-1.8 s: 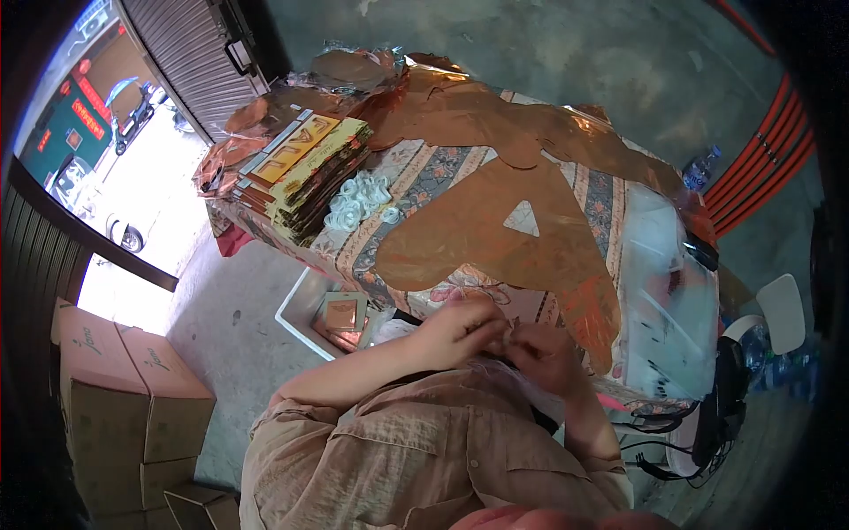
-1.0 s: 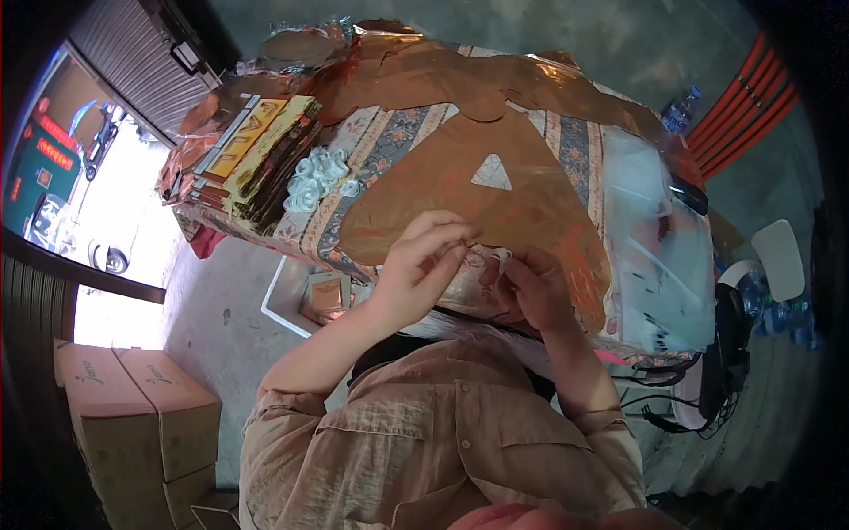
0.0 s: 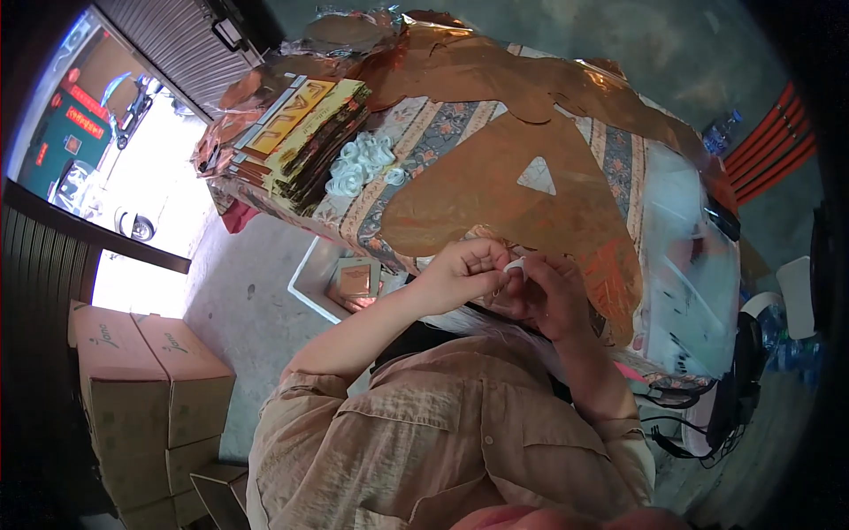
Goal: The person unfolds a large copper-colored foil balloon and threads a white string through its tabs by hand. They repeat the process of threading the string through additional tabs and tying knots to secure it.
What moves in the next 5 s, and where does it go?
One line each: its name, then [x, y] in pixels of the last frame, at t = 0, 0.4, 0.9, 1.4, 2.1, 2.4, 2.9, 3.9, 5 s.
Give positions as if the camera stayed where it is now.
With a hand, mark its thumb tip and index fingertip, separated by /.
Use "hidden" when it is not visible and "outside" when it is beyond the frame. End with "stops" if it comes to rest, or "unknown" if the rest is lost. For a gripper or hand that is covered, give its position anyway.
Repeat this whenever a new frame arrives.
white ribbon string: hidden hidden hidden hidden [466, 304] [436, 255] [668, 166] [604, 141] [457, 280]
left hand: [505, 278]/[506, 273] [400, 196]/[397, 186] [336, 204]/[338, 191] [452, 308]/[453, 302] [453, 306]/[450, 301] [411, 234]/[411, 235] [693, 210]/[696, 207] [222, 106]/[223, 132] [147, 140]/[163, 140]
right hand: [530, 258]/[517, 269] [584, 258]/[569, 256] [588, 349]/[586, 341] [510, 329]/[510, 321] [481, 328]/[487, 311] [517, 351]/[515, 345] [753, 53]/[737, 61] unknown

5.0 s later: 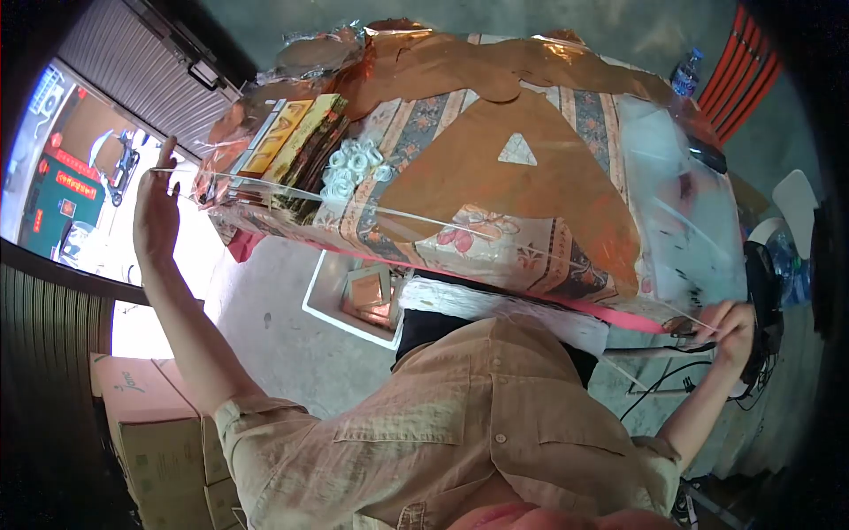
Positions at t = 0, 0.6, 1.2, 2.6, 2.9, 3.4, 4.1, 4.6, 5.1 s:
white ribbon string: [438, 223] [468, 214] [526, 213] [552, 246] [554, 254] [563, 253] [556, 251] [564, 248] [568, 248]
left hand: [150, 171]/[165, 170] [455, 189]/[462, 197] [517, 208]/[524, 220] [537, 267]/[544, 270] [540, 255]/[545, 264] [549, 267]/[546, 271] [546, 265]/[544, 264] [547, 268]/[547, 266] [544, 267]/[555, 246]
right hand: [729, 339]/[720, 333] [518, 248]/[513, 220] [541, 203]/[530, 199] [562, 256]/[552, 251] [561, 272]/[549, 258] [560, 269]/[554, 262] [560, 264]/[558, 258] [565, 255]/[561, 255] [556, 261]/[549, 261]

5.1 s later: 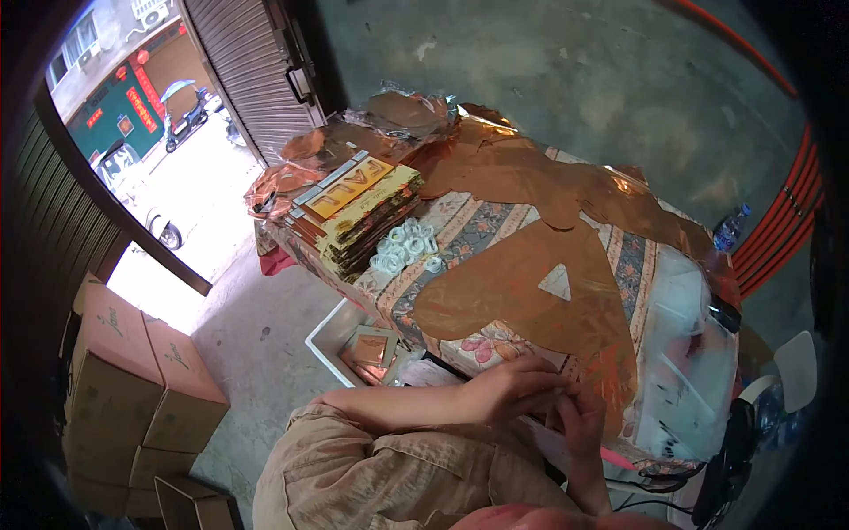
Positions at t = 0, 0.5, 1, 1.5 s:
white ribbon string: [572, 388] [543, 392] hidden hidden
left hand: [547, 399]/[562, 385] [527, 393]/[537, 386] [419, 266]/[412, 261] [433, 348]/[434, 338]
right hand: [557, 395]/[552, 394] [554, 402]/[548, 394] [490, 408]/[489, 394] [482, 408]/[486, 407]

